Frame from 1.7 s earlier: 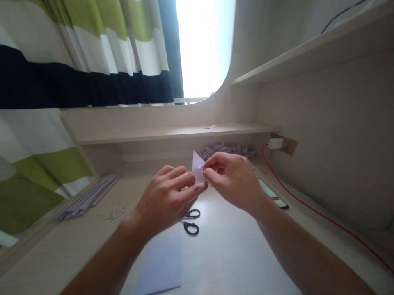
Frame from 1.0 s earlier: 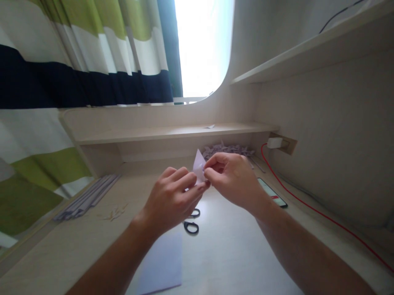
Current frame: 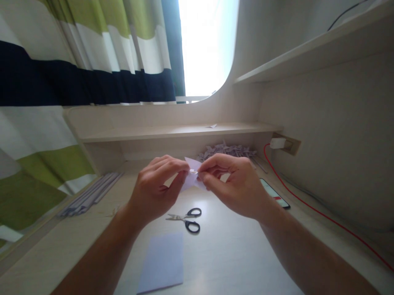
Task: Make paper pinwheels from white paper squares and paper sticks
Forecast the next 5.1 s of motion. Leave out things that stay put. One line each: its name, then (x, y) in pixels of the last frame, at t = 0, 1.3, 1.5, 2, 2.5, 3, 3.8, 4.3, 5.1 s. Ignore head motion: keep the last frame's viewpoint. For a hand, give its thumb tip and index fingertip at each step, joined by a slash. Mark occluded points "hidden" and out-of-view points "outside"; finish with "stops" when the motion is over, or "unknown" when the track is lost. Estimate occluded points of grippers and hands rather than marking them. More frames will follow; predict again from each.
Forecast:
white paper pinwheel head: (193, 173) (192, 172) (191, 173) (191, 174) (190, 174) (190, 177) (191, 177) (192, 176) (190, 164)
left hand: (186, 173)/(191, 173) (182, 171)/(186, 162) (183, 170)/(189, 167) (185, 170)/(191, 170) (185, 171)/(191, 171) (185, 172)/(195, 170) (186, 175)/(188, 172) (190, 176)/(195, 172) (170, 160)/(168, 157)
right hand: (205, 175)/(197, 176) (205, 171)/(199, 170) (204, 171)/(199, 171) (203, 174)/(196, 174) (202, 175)/(195, 174) (201, 174)/(195, 175) (199, 175)/(195, 174) (196, 177)/(193, 176) (200, 168)/(199, 164)

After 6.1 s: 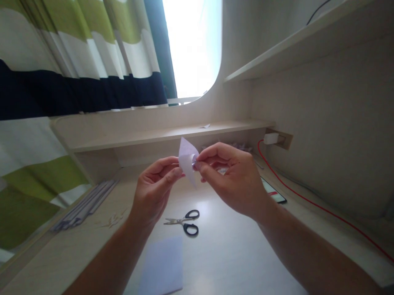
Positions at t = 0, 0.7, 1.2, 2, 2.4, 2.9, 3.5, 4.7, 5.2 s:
white paper pinwheel head: (188, 160) (185, 156) (181, 160) (186, 165) (185, 167) (185, 166) (187, 169) stops
left hand: (182, 169)/(180, 159) (185, 169)/(182, 155) (191, 171)/(189, 155) (186, 176)/(195, 178) (189, 177)/(194, 172) (182, 175)/(192, 174) (181, 175)/(183, 168) (186, 177)/(188, 169) (184, 177)/(190, 170)
right hand: (197, 166)/(195, 163) (194, 164)/(196, 161) (190, 166)/(193, 164) (198, 171)/(190, 170) (196, 172)/(189, 172) (195, 172)/(190, 173) (195, 171)/(187, 171) (188, 175)/(187, 173) (187, 175)/(189, 176)

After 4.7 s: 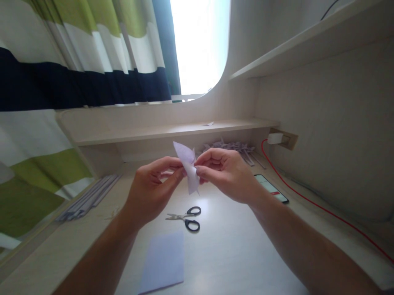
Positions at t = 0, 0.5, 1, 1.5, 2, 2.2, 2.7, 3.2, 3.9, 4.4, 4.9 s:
white paper pinwheel head: (190, 168) (191, 167) (196, 187) (200, 211) (200, 210) (200, 208) (199, 211) (202, 207) (208, 195) (207, 197) (204, 203)
rolled white paper stick: hidden hidden hidden hidden hidden hidden hidden (113, 179) (183, 200) (175, 212) (148, 210)
left hand: (190, 173)/(193, 165) (188, 173)/(194, 166) (194, 189)/(199, 190) (189, 208)/(191, 204) (134, 208)/(134, 206) (152, 210)/(153, 207) unknown
right hand: (193, 171)/(192, 169) (192, 171)/(193, 172) (195, 190)/(197, 192) (199, 209)/(202, 214) (199, 210)/(204, 215) (199, 208)/(204, 214) (198, 211)/(201, 215) (201, 205)/(203, 210) (208, 194)/(206, 197) (208, 195)/(208, 198) (205, 201)/(205, 204)

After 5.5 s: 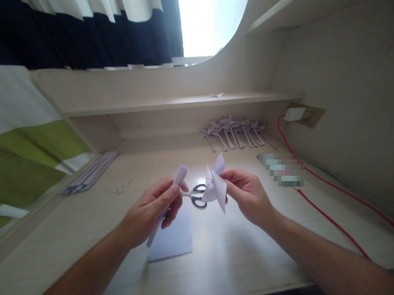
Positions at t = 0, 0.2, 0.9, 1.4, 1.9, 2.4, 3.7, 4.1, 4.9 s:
white paper pinwheel head: (215, 183) (213, 187) (213, 186) (223, 182) (243, 194) (235, 186) (236, 172) stops
rolled white paper stick: (168, 202) (169, 213) (168, 215) (188, 186) (190, 188) (187, 169) (200, 207) (199, 214) (195, 204)
left hand: (180, 185)/(185, 193) (184, 187)/(193, 197) (186, 194)/(193, 199) (191, 192)/(204, 185) (187, 187)/(209, 180) (184, 184)/(206, 175) (188, 191)/(206, 186) (186, 191)/(203, 182) (185, 170)/(194, 166)
right hand: (217, 180)/(215, 183) (215, 184)/(212, 186) (214, 183)/(212, 186) (225, 178)/(222, 181) (236, 192)/(234, 189) (230, 184)/(230, 182) (236, 170)/(235, 170) (235, 171)/(236, 172) (233, 174)/(235, 170)

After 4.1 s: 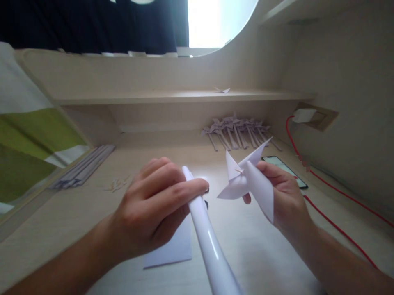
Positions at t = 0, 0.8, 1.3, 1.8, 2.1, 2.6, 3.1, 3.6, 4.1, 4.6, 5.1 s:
white paper pinwheel head: (246, 177) (245, 180) (241, 179) (240, 178) (240, 176) (236, 176) (232, 177) (213, 196) (212, 202) stops
rolled white paper stick: (204, 229) (197, 212) (196, 200) (198, 205) (195, 197) (195, 176) (183, 187) (178, 182) (175, 185) (171, 191) (182, 181)
left hand: (189, 198)/(211, 190) (187, 172)/(197, 169) (189, 175)/(196, 173) (194, 179)/(201, 174) (192, 181)/(200, 177) (193, 189)/(215, 182) (176, 177)/(190, 161) (176, 178)/(174, 170) (176, 178)/(177, 164) (174, 172)/(181, 164) (184, 166)/(186, 171)
right hand: (246, 177)/(246, 178) (243, 182)/(244, 175) (242, 179)/(241, 178) (240, 178)/(238, 175) (240, 175)/(239, 174) (238, 175)/(236, 176) (235, 176)/(233, 178) (216, 199)/(215, 201) (212, 203)/(213, 206) stops

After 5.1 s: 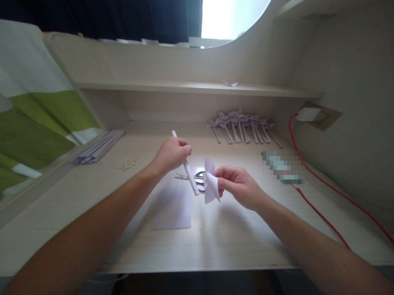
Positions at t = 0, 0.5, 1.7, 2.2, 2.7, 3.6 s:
white paper pinwheel head: (211, 181) (209, 184) (204, 183) (206, 179) (217, 126) (214, 112)
rolled white paper stick: (186, 164) (187, 168) hidden (194, 158) (184, 136) (204, 143)
left hand: (189, 151)/(190, 156) (200, 150)/(191, 157) unknown
right hand: (211, 182)/(212, 185) (211, 184)/(211, 187) (212, 186)/(211, 188) (216, 175)/(212, 175) (216, 153)/(216, 158) (200, 134)/(200, 135)

